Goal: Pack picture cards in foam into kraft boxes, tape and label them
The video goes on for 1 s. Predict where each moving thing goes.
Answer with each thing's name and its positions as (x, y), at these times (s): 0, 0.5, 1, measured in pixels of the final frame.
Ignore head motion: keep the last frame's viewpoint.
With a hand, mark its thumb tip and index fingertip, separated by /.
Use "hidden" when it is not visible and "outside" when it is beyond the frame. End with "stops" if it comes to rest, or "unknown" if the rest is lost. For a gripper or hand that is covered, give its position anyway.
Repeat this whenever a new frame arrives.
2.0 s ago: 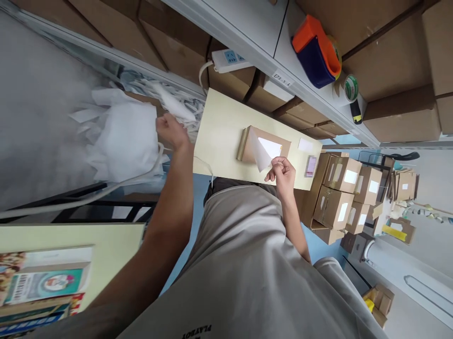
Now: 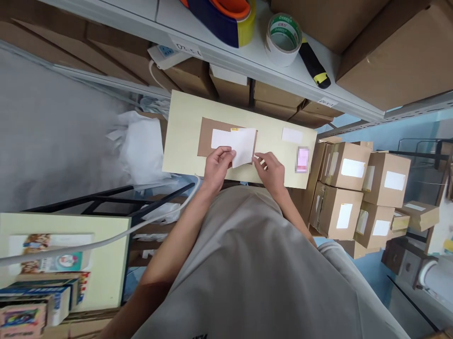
white label sticker: (243, 147) (239, 164) (222, 155)
left hand: (237, 151)/(232, 153) (241, 165)/(237, 162) (216, 151)/(213, 147)
right hand: (250, 158)/(250, 158) (257, 155)/(255, 156) (236, 165)/(236, 168)

